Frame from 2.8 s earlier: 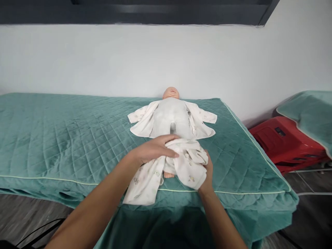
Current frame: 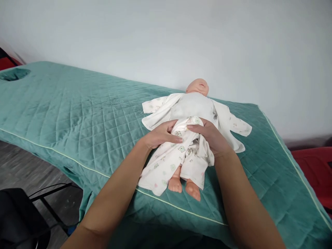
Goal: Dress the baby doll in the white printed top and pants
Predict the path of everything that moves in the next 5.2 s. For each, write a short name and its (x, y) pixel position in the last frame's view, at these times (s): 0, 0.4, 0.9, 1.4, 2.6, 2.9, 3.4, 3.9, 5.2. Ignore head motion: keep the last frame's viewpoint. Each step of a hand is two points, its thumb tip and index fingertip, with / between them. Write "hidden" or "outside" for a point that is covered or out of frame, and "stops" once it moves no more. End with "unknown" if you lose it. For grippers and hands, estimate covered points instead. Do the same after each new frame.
white printed baby pants: (181, 151) (183, 151) (182, 150) (186, 150) (185, 151) (185, 153) (184, 166) (188, 185) (185, 176)
left hand: (185, 142)/(189, 129) (182, 139)/(186, 130) (181, 131)/(182, 122) (180, 137)/(182, 133) (180, 134)/(184, 128) (178, 135)/(184, 128) (176, 154)/(177, 144) (176, 187)/(181, 171) (164, 170)/(162, 170)
right hand: (187, 125)/(183, 123) (186, 121)/(183, 122) (182, 134)/(177, 128) (186, 129)/(183, 125) (187, 141)/(179, 129) (184, 143)/(176, 132) (179, 149)/(181, 146) (182, 163)/(182, 159) (182, 167)/(183, 160)

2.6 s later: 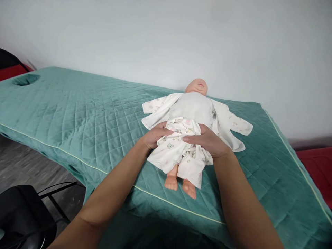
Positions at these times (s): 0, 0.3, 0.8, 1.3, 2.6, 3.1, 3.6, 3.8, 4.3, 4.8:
white printed baby pants: (182, 149) (182, 151) (179, 162) (182, 178) (180, 170) (176, 160) (181, 154) (181, 154) (185, 156) (183, 162)
left hand: (176, 133)/(181, 127) (175, 134)/(182, 127) (172, 152)/(173, 142) (170, 183)/(176, 168) (161, 168)/(160, 168) (158, 142)/(161, 140) (165, 132)/(167, 128) (166, 132)/(167, 128) (161, 135)/(166, 134) (169, 139)/(170, 139)
right hand: (182, 139)/(176, 128) (180, 141)/(173, 131) (175, 148)/(178, 144) (179, 161)/(179, 157) (178, 165)/(180, 158) (179, 153)/(176, 151) (183, 144)/(179, 142) (183, 140)/(176, 136) (187, 135)/(188, 137) (183, 134)/(180, 137)

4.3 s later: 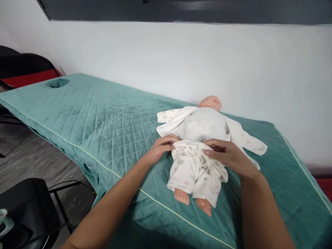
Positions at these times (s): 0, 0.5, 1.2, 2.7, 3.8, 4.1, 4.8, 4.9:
white printed baby pants: (197, 170) (195, 176) (195, 180) (195, 177) stops
left hand: (177, 147)/(181, 146) (184, 152)/(184, 151) (188, 159)/(189, 160) (193, 150)/(188, 150) (213, 131)/(210, 134) (206, 130)/(205, 137) (196, 159)/(193, 157) (196, 156)/(193, 155)
right hand: (203, 150)/(202, 151) (199, 149)/(195, 151) (192, 160)/(191, 159) (208, 141)/(202, 142) (223, 133)/(216, 133) (220, 132)/(215, 134) (198, 144)/(199, 150) (197, 145)/(201, 152)

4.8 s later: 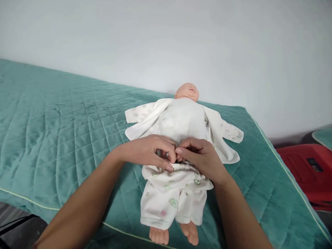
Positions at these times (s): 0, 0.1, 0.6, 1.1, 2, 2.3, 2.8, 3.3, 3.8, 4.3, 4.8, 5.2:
white printed baby pants: (175, 191) (175, 190) (175, 176) (178, 166) (176, 170) (176, 168) (175, 168) (176, 167) (177, 167) (177, 170) (183, 169) (183, 169)
left hand: (174, 171)/(171, 167) (174, 166)/(171, 164) (168, 136)/(163, 140) (160, 124)/(157, 127) (171, 125)/(167, 126) (159, 120)/(154, 120) (158, 125)/(159, 123) (155, 125)/(162, 119) (160, 129)/(161, 127) (160, 132)/(165, 129) (166, 130)/(172, 125) (166, 130)/(172, 125)
right hand: (175, 150)/(178, 156) (174, 151)/(180, 158) (193, 145)/(188, 141) unknown

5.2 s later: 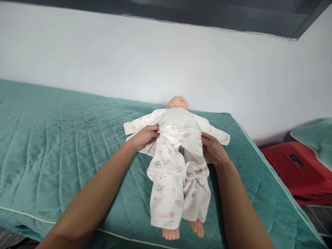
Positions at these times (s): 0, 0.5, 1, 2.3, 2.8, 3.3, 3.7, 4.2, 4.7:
left hand: (161, 138)/(167, 133) (158, 137)/(160, 138) (159, 132)/(161, 128) (166, 119)/(164, 124) (162, 119)/(165, 121) (163, 123)/(161, 126) (162, 130)/(160, 131) (160, 134)/(160, 132) (161, 134)/(161, 131)
right hand: (197, 137)/(195, 135) (195, 134)/(196, 135) (194, 134)/(195, 132) (185, 120)/(190, 126) (189, 121)/(191, 125) (193, 127)/(196, 136) (194, 134)/(194, 137) (194, 136)/(195, 138) (194, 139)/(194, 141)

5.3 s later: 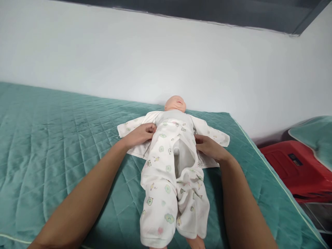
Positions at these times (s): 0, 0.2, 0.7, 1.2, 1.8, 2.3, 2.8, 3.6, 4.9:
left hand: (157, 136)/(155, 134) (157, 136)/(155, 134) (156, 135)/(156, 134) (152, 135)/(152, 134) (150, 140)/(156, 136) (154, 137)/(159, 137) (158, 136)/(165, 132) (158, 139)/(165, 131) (165, 134)/(167, 128)
right hand: (191, 146)/(191, 145) (192, 145)/(190, 145) (195, 143)/(196, 145) (193, 141)/(199, 143) (194, 137)/(194, 137) (189, 138)/(187, 136) (187, 139)/(185, 132) (186, 140)/(184, 134) (185, 136)/(185, 134)

